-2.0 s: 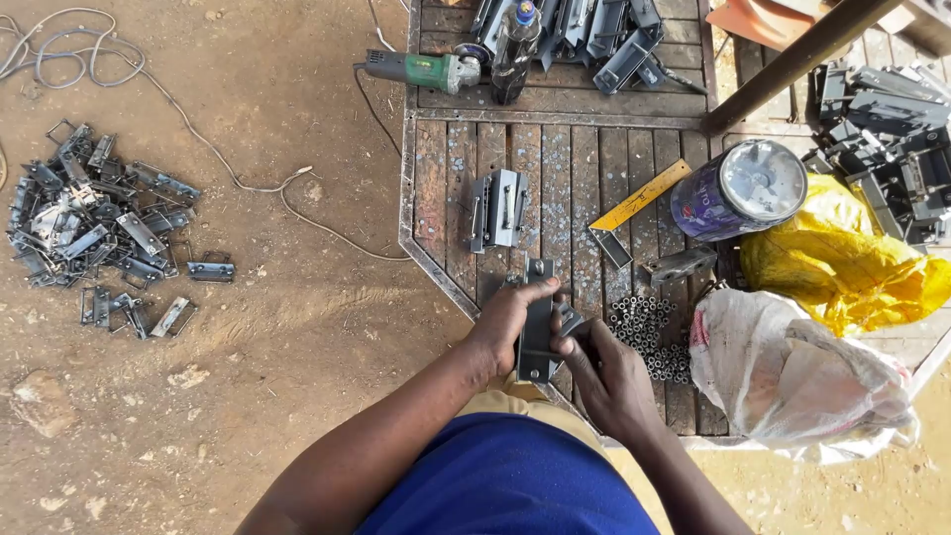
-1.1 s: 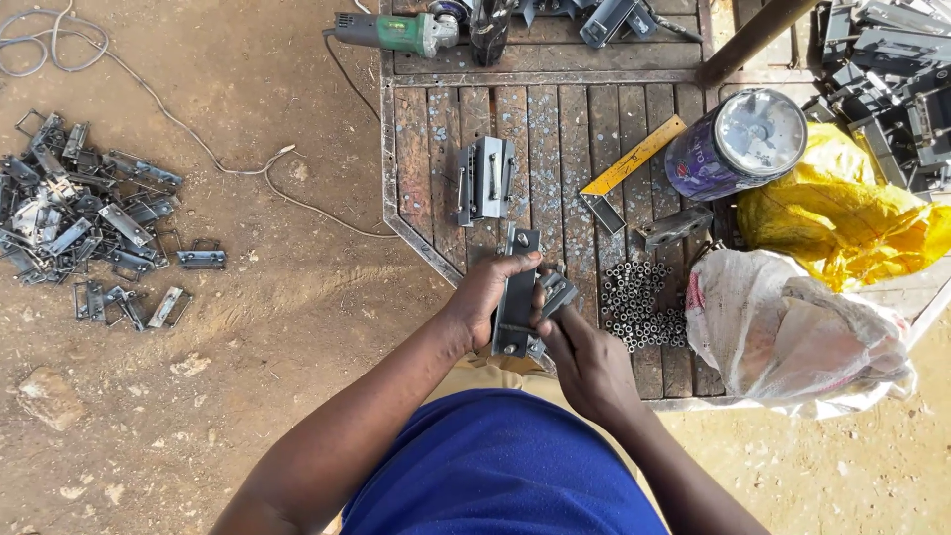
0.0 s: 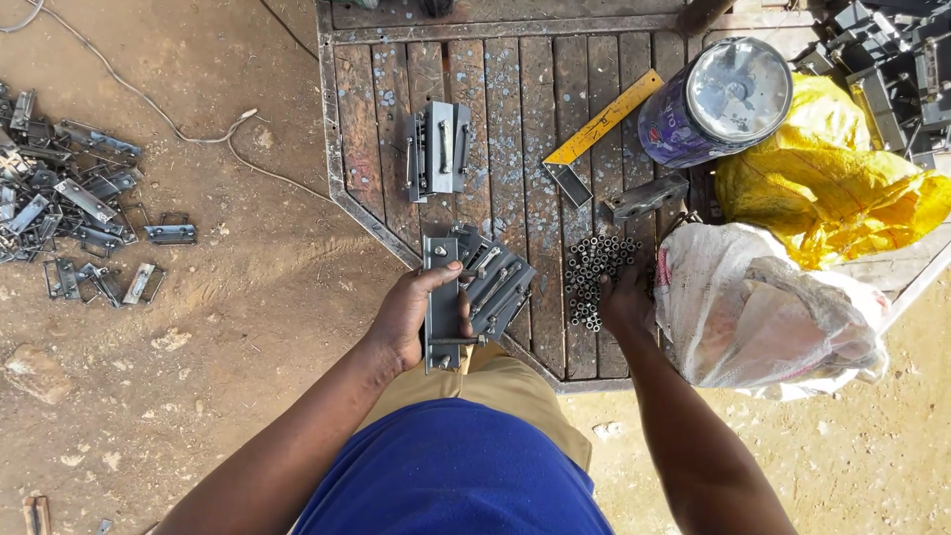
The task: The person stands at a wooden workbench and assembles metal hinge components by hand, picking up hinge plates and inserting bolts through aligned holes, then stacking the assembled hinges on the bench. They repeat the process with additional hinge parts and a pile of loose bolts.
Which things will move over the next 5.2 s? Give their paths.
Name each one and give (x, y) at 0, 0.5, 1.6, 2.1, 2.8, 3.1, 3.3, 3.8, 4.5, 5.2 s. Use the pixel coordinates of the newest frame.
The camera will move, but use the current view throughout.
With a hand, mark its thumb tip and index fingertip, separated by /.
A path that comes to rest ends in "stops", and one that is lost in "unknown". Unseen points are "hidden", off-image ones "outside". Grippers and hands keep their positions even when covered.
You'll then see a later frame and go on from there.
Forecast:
dark grey steel hinge bracket with bolts: (443, 302) (465, 309) (482, 312) (477, 316) (462, 319) (462, 321) (463, 321) (466, 323) (459, 328) (457, 327)
left hand: (463, 271)/(470, 282) (492, 278)/(495, 291) (472, 258)/(479, 257) (467, 257)/(480, 253) (464, 260)/(475, 262) (461, 260)/(472, 267) stops
right hand: (600, 273)/(624, 266) (604, 294)/(613, 290) (548, 282)/(542, 268) (512, 282)/(521, 279) (526, 275)/(510, 284) (532, 251)/(518, 313) (509, 287)/(511, 280) (519, 258)/(510, 320) (513, 279)/(506, 304) (513, 281)/(498, 310)

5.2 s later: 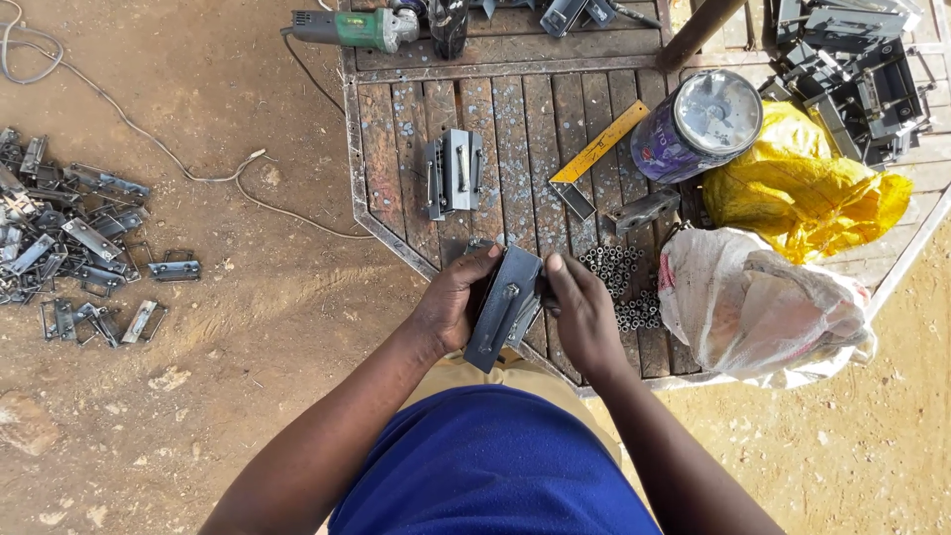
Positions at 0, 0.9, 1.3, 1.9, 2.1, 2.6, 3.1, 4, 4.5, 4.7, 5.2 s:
dark grey steel hinge bracket with bolts: (502, 308) (477, 268) (470, 260) (476, 264) (480, 259) (478, 269) (481, 275) (488, 265) stops
left hand: (503, 249)/(515, 256) (483, 230)/(477, 234) (476, 222)/(477, 235) (480, 225)/(477, 236) (486, 218)/(481, 229) (488, 235)/(482, 245) (490, 240)/(486, 250) (499, 227)/(493, 235) (499, 225)/(493, 235) (491, 225)/(488, 235) (497, 234)/(496, 240)
right hand: (554, 259)/(540, 288) (541, 289)/(533, 276) (525, 302)/(505, 281) (513, 306)/(512, 292) (511, 302)/(507, 292) (501, 310)/(500, 305) (503, 316)/(506, 300) (510, 283)/(531, 327) (516, 285)/(520, 305) (511, 315)/(512, 302) (511, 316)/(507, 300)

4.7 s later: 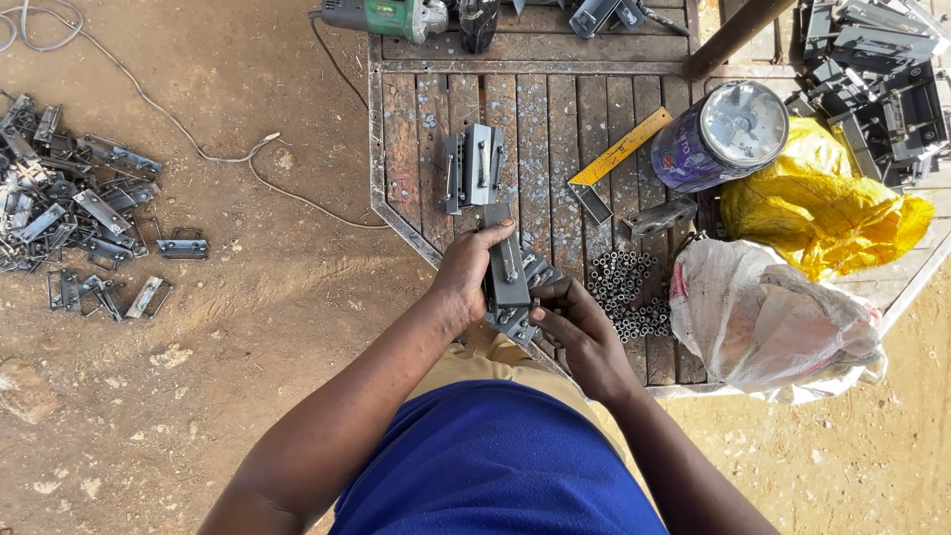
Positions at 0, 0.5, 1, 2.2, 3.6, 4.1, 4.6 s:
dark grey steel hinge bracket with bolts: (505, 259) (503, 263) (504, 261) (481, 260) (495, 246) (469, 242) (471, 235)
left hand: (518, 221)/(511, 231) (522, 231)/(519, 236) (519, 227)/(517, 233) (509, 226)/(499, 213) (516, 219)/(512, 204) (482, 253)/(463, 238) (467, 199)/(445, 205)
right hand: (534, 312)/(535, 299) (535, 313)/(532, 297) (535, 310)/(533, 301) (513, 307)/(511, 328) (521, 301)/(526, 299) (525, 302)/(539, 311) (544, 285)/(534, 290)

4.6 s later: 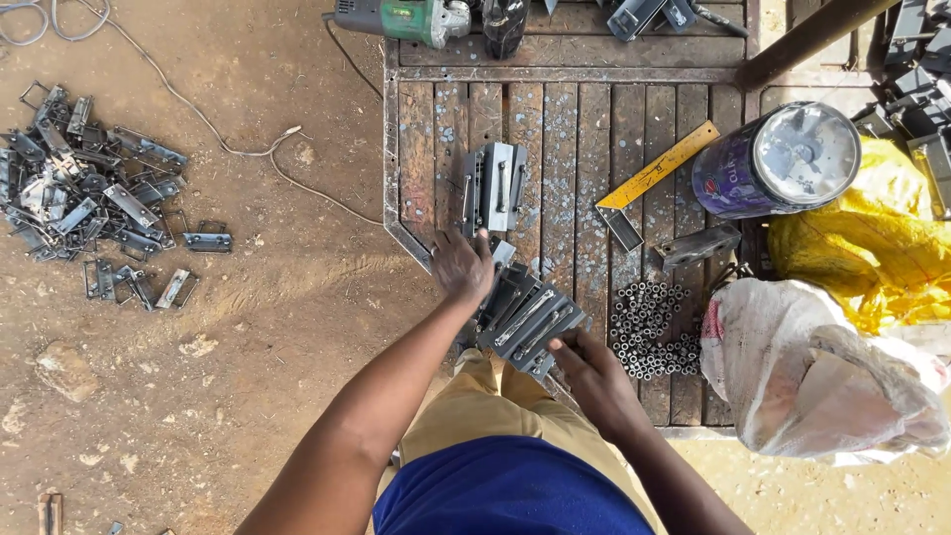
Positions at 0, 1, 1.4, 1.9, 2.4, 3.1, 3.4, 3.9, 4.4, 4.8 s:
dark grey steel hinge bracket with bolts: (473, 192) (475, 182) (471, 195) (516, 319) (504, 338) (511, 346) (511, 355) (486, 398) (478, 406) (502, 413)
small steel hex nut: hidden hidden hidden (591, 293) (565, 325) (572, 353) (564, 365) (552, 385) (545, 388) hidden
left hand: (483, 230)/(460, 233) (491, 187)/(461, 184) (474, 187)/(467, 169) (536, 287)/(535, 285) (536, 318)/(536, 318) (547, 330)/(546, 309) (548, 344)/(546, 316) (523, 385)/(550, 369) (511, 390)/(544, 360) (534, 394)/(572, 366)
right hand: (559, 347)/(549, 348) (586, 327)/(572, 322) (598, 314)/(586, 304) (600, 303)/(598, 296) (559, 341)/(564, 312) (595, 334)/(556, 380) (580, 342)/(562, 401) (567, 353)/(544, 389) (569, 380)/(542, 404) (572, 396)/(565, 386)

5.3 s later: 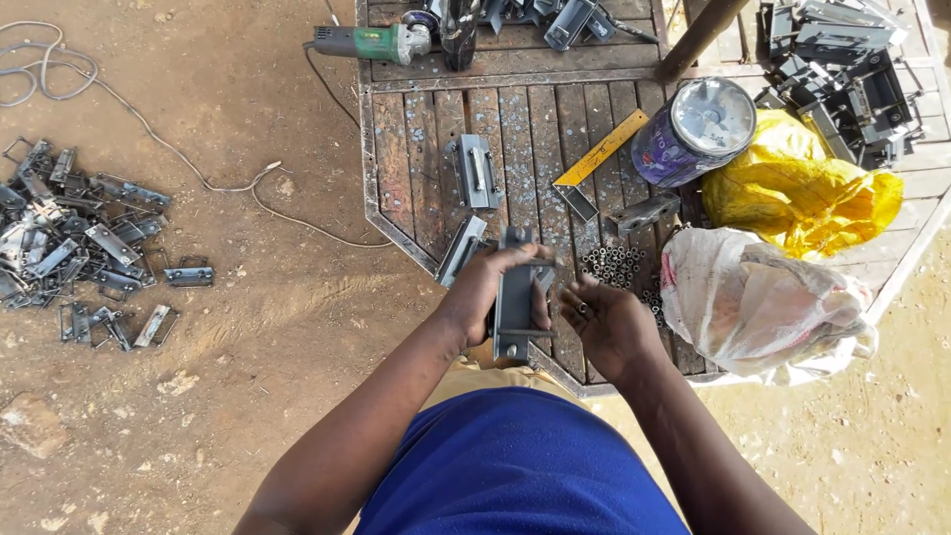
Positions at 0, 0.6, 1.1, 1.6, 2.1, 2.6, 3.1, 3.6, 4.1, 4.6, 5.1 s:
dark grey steel hinge bracket with bolts: (514, 296) (525, 290) (533, 289) (539, 280) (540, 273) (543, 267) (551, 260) (551, 267) (561, 277) (565, 284) (548, 323)
small steel hex nut: hidden hidden hidden hidden (568, 228) (577, 226) (591, 221) (588, 231) (598, 241) (600, 246) (573, 286)
small steel hex nut: hidden hidden hidden (592, 291) (596, 287) (596, 290) (599, 289) (599, 295) (605, 304) (611, 313) (592, 344)
left hand: (532, 252)/(549, 253) (527, 229)/(533, 249) (538, 232)/(532, 243) (539, 226)/(533, 235) (551, 224)/(548, 236) (558, 222)/(560, 228) (567, 216)/(571, 215) (563, 226)/(564, 226) (575, 234)/(574, 234) (576, 241)/(579, 240) (554, 280)/(545, 290)
right hand: (576, 290)/(578, 278) (581, 297)/(558, 288) (589, 293)/(579, 284) (592, 298)/(587, 280) (597, 295)/(595, 278) (602, 271)/(599, 319) (612, 264)/(589, 318) (591, 299)/(586, 289) (607, 305)/(599, 310) (639, 272)/(607, 311) (586, 320)/(583, 313)

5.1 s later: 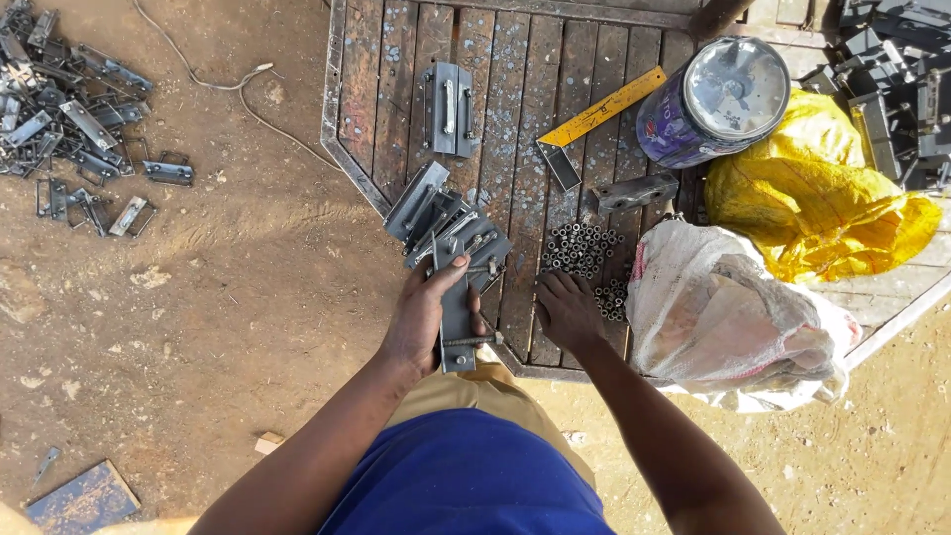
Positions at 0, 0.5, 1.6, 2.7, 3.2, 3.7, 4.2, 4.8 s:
dark grey steel hinge bracket with bolts: (455, 305) (438, 322) (453, 326) (435, 296) (412, 265) (390, 252) (367, 247) (374, 246)
small steel hex nut: (493, 267) (472, 284) (492, 296) hidden hidden hidden hidden hidden
small steel hex nut: (498, 337) (483, 351) (493, 361) hidden hidden hidden hidden hidden
small steel hex nut: hidden hidden hidden (476, 251) (455, 221) (429, 205) hidden hidden
left hand: (467, 257)/(464, 265) (448, 277)/(447, 282) (465, 280)/(469, 287) (432, 232)/(434, 239) (412, 211)/(411, 204) (396, 192)/(402, 190) (380, 186)/(383, 185) (390, 187)/(390, 187)
right hand: (536, 299)/(535, 291) (554, 296)/(552, 286) (591, 265)/(594, 259) (461, 264)/(466, 233) (453, 219)/(443, 231) (430, 210)/(432, 196) (427, 207)/(414, 241) (446, 211)/(432, 210)

